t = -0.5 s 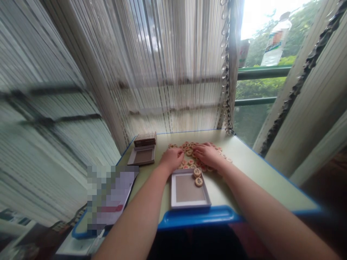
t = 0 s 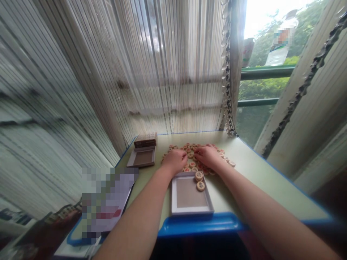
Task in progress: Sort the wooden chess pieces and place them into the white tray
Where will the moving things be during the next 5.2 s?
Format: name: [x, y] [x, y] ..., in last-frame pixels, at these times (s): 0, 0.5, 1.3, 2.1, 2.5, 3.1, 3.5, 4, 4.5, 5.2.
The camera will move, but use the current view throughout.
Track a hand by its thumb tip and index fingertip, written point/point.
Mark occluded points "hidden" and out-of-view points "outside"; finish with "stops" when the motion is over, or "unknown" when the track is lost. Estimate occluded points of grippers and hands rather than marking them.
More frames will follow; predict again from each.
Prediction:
round wooden chess piece: hidden hidden [195, 155] [200, 156] [209, 187] [202, 188] [201, 185] stops
left hand: [187, 156]/[187, 160] [188, 158]/[187, 162] [195, 155]/[194, 156] [194, 154]/[193, 156] [190, 156]/[189, 157] [180, 158]/[179, 161] [182, 160]/[181, 163] [182, 161]/[181, 164] [182, 161]/[181, 165] [189, 165]/[188, 166]
right hand: [196, 154]/[194, 154] [197, 153]/[197, 154] [194, 154]/[195, 152] [198, 159]/[196, 155] [206, 186]/[204, 182] [201, 188]/[199, 183] [201, 187]/[198, 181] [200, 187]/[199, 182] [201, 186]/[199, 181] [211, 156]/[209, 154]

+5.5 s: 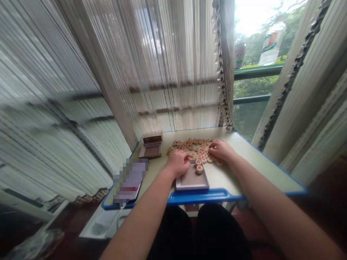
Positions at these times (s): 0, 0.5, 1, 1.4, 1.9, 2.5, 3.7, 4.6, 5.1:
white square tray: [192, 177] [190, 174] [188, 167] [189, 168] [189, 169] stops
round wooden chess piece: [200, 168] [200, 168] [200, 168] [195, 160] [192, 171] [196, 171] [199, 171] stops
left hand: [188, 161]/[190, 159] [185, 159]/[188, 159] [184, 154]/[186, 154] [184, 154]/[186, 154] [182, 156]/[189, 152] [184, 157]/[190, 155] stops
right hand: [209, 149]/[209, 151] [210, 150]/[210, 152] [210, 148]/[210, 149] [198, 159]/[197, 156] [194, 175]/[192, 170] [196, 173]/[192, 171] [199, 169]/[197, 170] [212, 152]/[210, 153] [211, 151]/[212, 152]

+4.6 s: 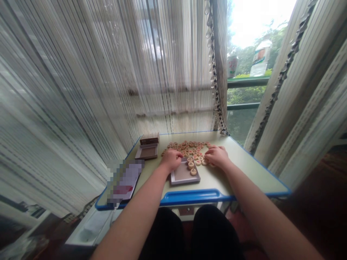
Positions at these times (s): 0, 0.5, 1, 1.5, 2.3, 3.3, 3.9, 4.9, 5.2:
left hand: [179, 157]/[183, 158] [179, 157]/[183, 157] [180, 156]/[183, 157] [180, 156]/[183, 157] [182, 147]/[184, 148] [185, 151]/[185, 154] stops
right hand: [206, 154]/[204, 156] [205, 153]/[206, 155] [218, 153]/[215, 151] [214, 151]/[211, 151] [207, 148]/[207, 148] [202, 160]/[202, 160] [198, 153]/[197, 152] stops

